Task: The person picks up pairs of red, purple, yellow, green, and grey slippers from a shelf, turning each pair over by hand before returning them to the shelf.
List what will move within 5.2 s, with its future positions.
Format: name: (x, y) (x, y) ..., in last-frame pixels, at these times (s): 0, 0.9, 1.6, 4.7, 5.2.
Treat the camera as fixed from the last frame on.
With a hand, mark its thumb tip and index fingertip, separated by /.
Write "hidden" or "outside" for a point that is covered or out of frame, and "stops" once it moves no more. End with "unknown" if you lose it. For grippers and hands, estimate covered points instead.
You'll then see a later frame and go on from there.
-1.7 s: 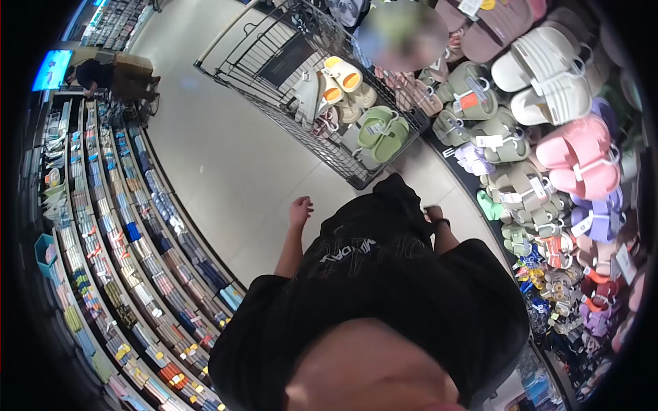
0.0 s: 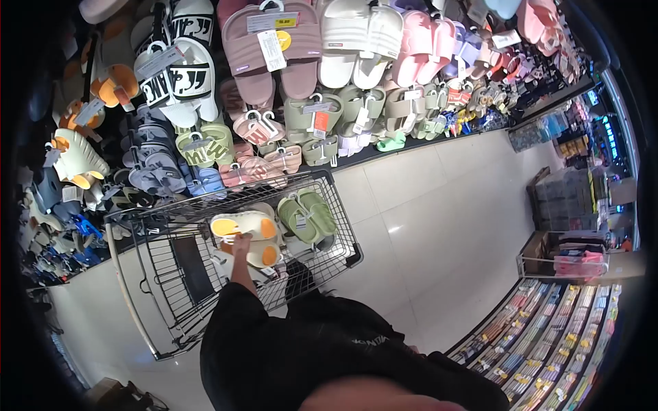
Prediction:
pair of cream and yellow-orange slippers: (247, 238) (323, 254) (303, 317) (149, 355) (151, 356)
left hand: (251, 235)/(240, 234) (307, 255)/(312, 249) (287, 325)/(294, 324) unknown
right hand: (397, 351)/(401, 351) (355, 282)/(358, 274) (304, 348)/(310, 345) (136, 356)/(139, 354) (140, 363)/(143, 361)

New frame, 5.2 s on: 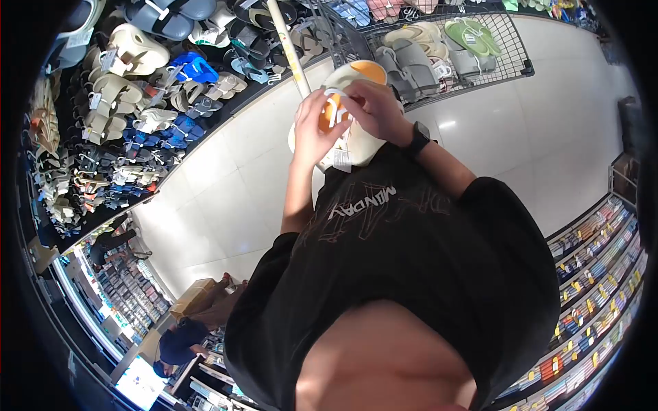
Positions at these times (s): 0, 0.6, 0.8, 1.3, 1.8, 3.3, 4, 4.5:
pair of cream and yellow-orange slippers: (344, 115) (353, 125) (356, 124) (345, 125) (333, 127) (349, 137) (342, 131) (335, 129)
left hand: (347, 122)/(331, 97) (339, 116)/(329, 115) (333, 112)/(326, 113) (307, 101)/(305, 108) (305, 98)/(310, 107) (360, 133)/(345, 130) (365, 137)/(346, 128) (347, 120)/(326, 120)
right hand: (345, 100)/(349, 99) (391, 129)/(404, 119) (391, 132)/(405, 129) (361, 147)/(353, 147) (354, 146)/(349, 143) (377, 102)/(379, 108) (371, 100)/(370, 104) (395, 119)/(401, 109)

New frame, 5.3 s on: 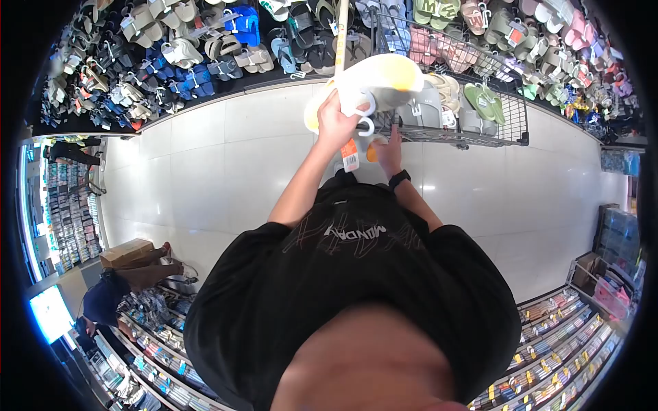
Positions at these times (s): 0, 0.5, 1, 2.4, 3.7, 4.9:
pair of cream and yellow-orange slippers: (365, 103) (384, 82) (172, 54) (329, 86) (323, 89) (338, 75)
left hand: (365, 106)/(358, 92) (357, 116)/(344, 89) (133, 122)/(135, 85) (319, 83)/(315, 76) (302, 99)/(301, 93) (352, 95)/(337, 75)
right hand: (373, 143)/(396, 125) (362, 154)/(366, 140) (366, 143)/(376, 135) (370, 149)/(371, 142) (372, 105)/(367, 102) (387, 100)/(376, 50)

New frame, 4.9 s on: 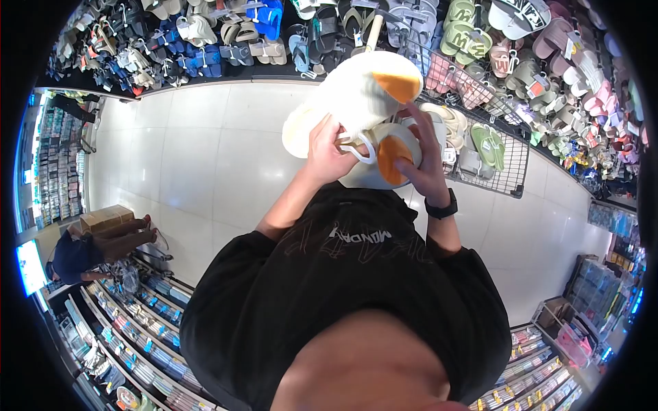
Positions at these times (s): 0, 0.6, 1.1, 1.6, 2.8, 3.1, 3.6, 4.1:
pair of cream and yellow-orange slippers: (360, 123) (356, 129) (367, 144) (366, 132) (372, 145) (371, 142) (366, 139) (362, 142)
left hand: (368, 146)/(358, 122) (381, 156)/(364, 130) (363, 136)/(363, 139) (361, 123)/(361, 125) (374, 134)/(375, 136) (371, 130)/(375, 126) (373, 124)/(372, 127) (351, 147)/(363, 129)
right hand: (403, 164)/(406, 106) (409, 156)/(425, 94) (399, 167)/(400, 110) (404, 160)/(395, 126) (413, 168)/(435, 115) (411, 165)/(420, 112) (409, 159)/(410, 111) (412, 162)/(408, 115)

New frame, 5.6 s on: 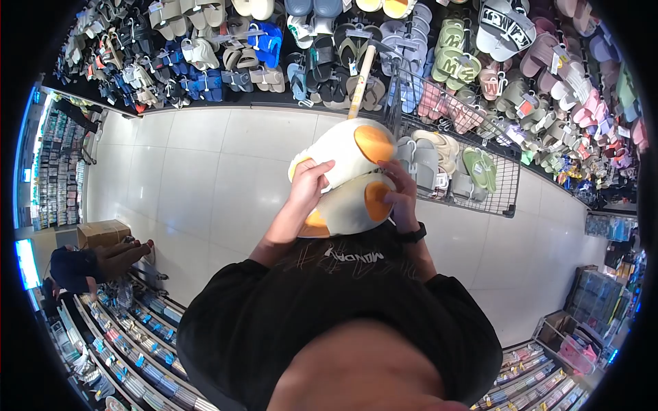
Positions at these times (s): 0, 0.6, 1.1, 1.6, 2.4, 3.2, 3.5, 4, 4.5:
pair of cream and yellow-orange slippers: (344, 178) (343, 178) (339, 178) (327, 174) (321, 172) (341, 171) stops
left hand: (331, 161)/(323, 171) (310, 172)/(319, 169) (311, 170)/(315, 166) (307, 161)/(308, 161) (302, 161)/(308, 158) (338, 157)/(339, 170) (357, 166)/(358, 174) (352, 170)/(358, 162) (350, 162)/(354, 159)
right hand: (391, 201)/(384, 161) (388, 197)/(393, 163) (384, 196)/(383, 165) (364, 189)/(356, 169) (374, 179)/(373, 157) (386, 148)/(387, 147) (381, 150)/(391, 143) (375, 148)/(370, 146) (372, 154)/(373, 157)

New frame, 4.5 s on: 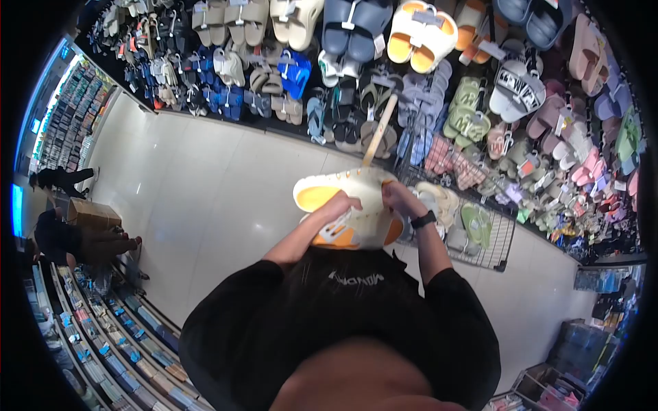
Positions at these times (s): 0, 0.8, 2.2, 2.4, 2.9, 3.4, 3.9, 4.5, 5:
left hand: (361, 204)/(365, 202) (373, 202)/(377, 192) (319, 224)/(322, 229) (311, 227)/(315, 231) (334, 211)/(327, 220) (345, 198)/(342, 203) (337, 196)/(337, 201) (336, 194)/(328, 172) (338, 218)/(333, 188)
right hand: (381, 200)/(382, 202) (383, 200)/(382, 200) (377, 188)/(378, 196) (376, 186)/(377, 195) (378, 186)/(378, 194) (376, 188)/(371, 191) (378, 197)/(381, 193) (387, 193)/(388, 194) (387, 186)/(386, 182)

